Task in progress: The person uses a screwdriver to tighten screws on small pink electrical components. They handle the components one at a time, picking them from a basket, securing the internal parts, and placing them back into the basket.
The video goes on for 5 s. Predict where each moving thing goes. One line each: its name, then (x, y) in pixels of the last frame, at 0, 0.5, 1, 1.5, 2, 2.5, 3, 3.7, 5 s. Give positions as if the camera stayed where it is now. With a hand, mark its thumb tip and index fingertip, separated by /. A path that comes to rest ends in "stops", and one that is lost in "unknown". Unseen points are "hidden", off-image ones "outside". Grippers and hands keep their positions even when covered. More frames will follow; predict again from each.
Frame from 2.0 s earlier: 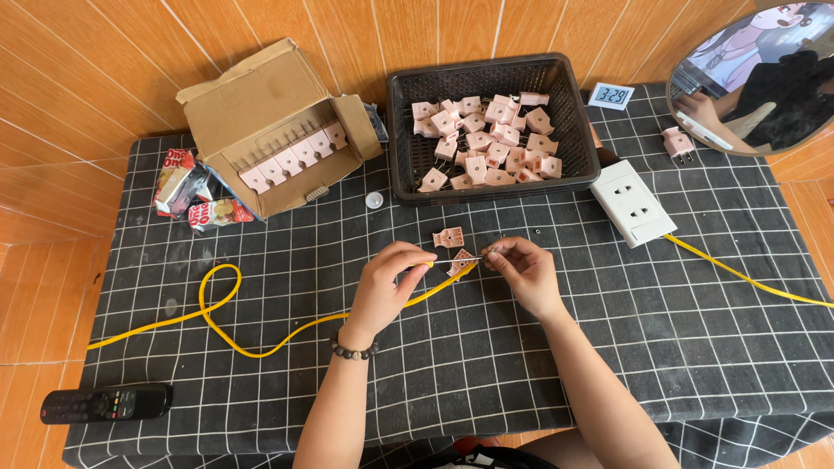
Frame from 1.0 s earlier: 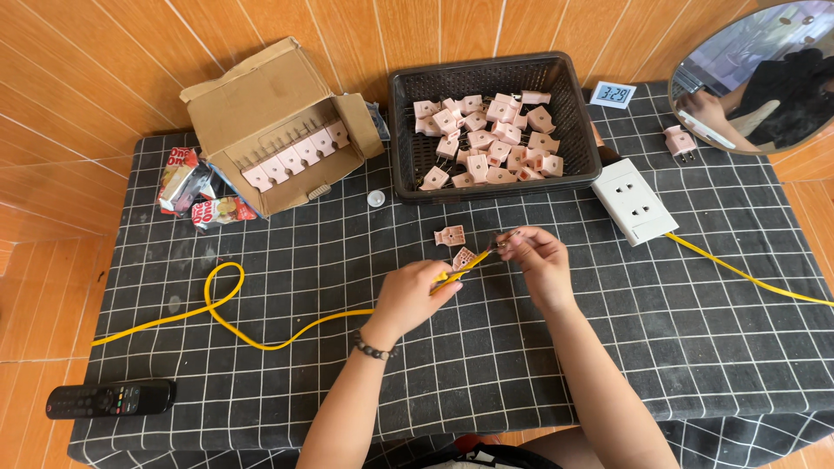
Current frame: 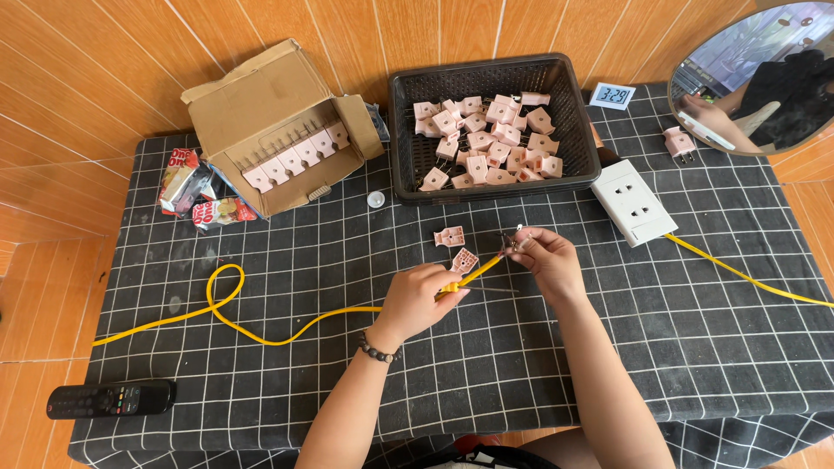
yellow cable: (321, 315) (321, 316) (320, 314) (320, 312) (321, 312) (315, 333) stops
metal plug prong: (508, 242) (507, 241) (506, 243) (506, 246) (505, 250) (483, 278) (482, 279) stops
metal plug prong: (519, 244) (518, 245) (517, 247) (515, 248) (517, 251) (479, 263) (478, 264) stops
left hand: (463, 291)/(461, 283) (463, 292)/(461, 281) (460, 294)/(460, 284) (457, 294)/(458, 285) (458, 300)/(460, 290) (465, 275)/(465, 268) (465, 275)/(466, 267) (466, 276)/(465, 270) (462, 277)/(461, 272)
right hand: (518, 235)/(516, 233) (516, 237)/(514, 236) (515, 240)/(514, 235) (513, 241)/(512, 237) (509, 244)/(509, 240) (472, 265)/(474, 259) (475, 265)/(476, 261) (474, 267)/(474, 261) (472, 271)/(474, 269)

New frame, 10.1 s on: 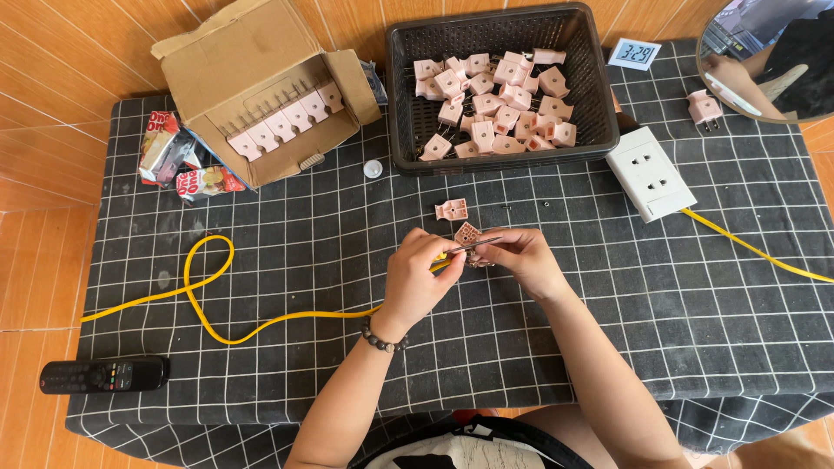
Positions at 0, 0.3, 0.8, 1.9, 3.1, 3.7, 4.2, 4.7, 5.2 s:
right hand: (475, 250)/(471, 241) (473, 246)/(474, 224) (472, 254)/(472, 246) (473, 258)/(474, 247) (473, 255)/(475, 251) (471, 254)/(474, 252) (472, 248)/(476, 247) (474, 245)/(478, 241) (490, 238)/(489, 229)

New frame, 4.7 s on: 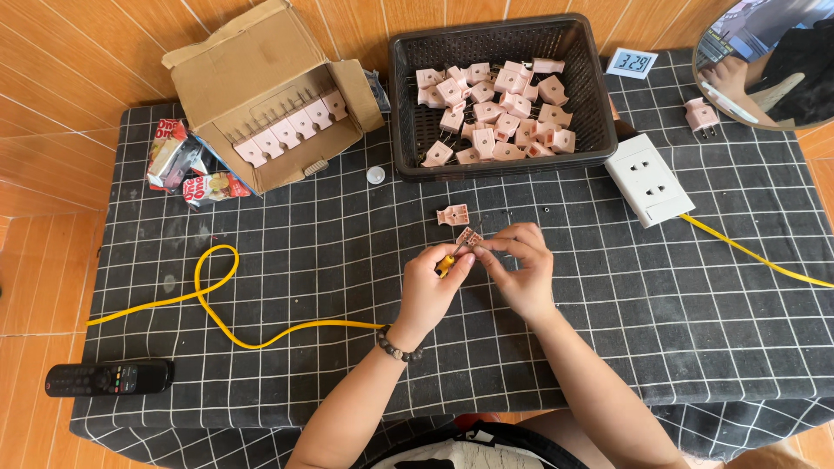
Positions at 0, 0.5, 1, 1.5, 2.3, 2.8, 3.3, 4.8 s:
metal plug prong: (477, 248) (490, 242) (479, 249) (478, 252) (501, 233) (490, 251) (485, 253) (480, 262)
right hand: (476, 249)/(479, 246) (492, 243)/(490, 234) (479, 258)/(480, 247) (472, 261)/(475, 250) (502, 235)/(503, 221) (495, 244)/(492, 238) (485, 253)/(479, 250) (482, 268)/(477, 256)

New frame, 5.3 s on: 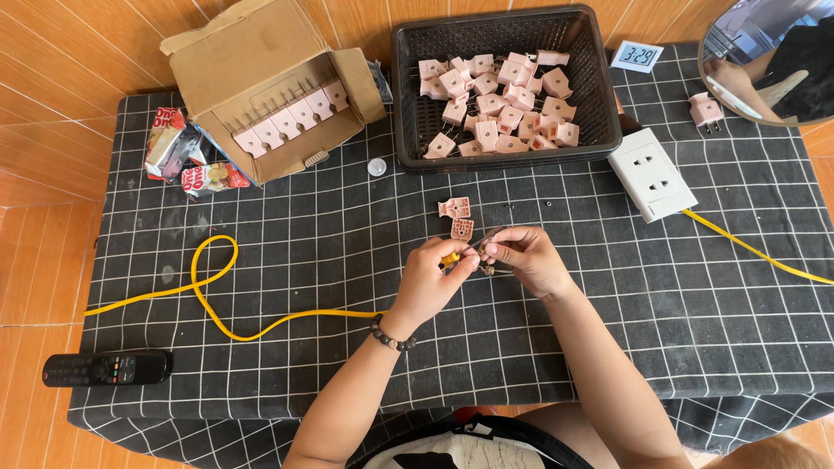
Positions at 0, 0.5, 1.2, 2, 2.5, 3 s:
yellow-handled screwdriver: (451, 258) (450, 254) (425, 228) (407, 237) (405, 239) (430, 236)
metal plug prong: (491, 270) (487, 262) (507, 240) stops
metal plug prong: (485, 246) (480, 235) (504, 223) stops
left hand: (475, 257)/(475, 255) (471, 251)/(471, 248) (433, 239)/(431, 208) (421, 228)/(425, 233) (416, 224)/(420, 244) (432, 239)/(438, 236)
right hand: (482, 246)/(481, 243) (477, 236)/(476, 233) (511, 218)/(505, 209) (505, 222)/(500, 215) stops

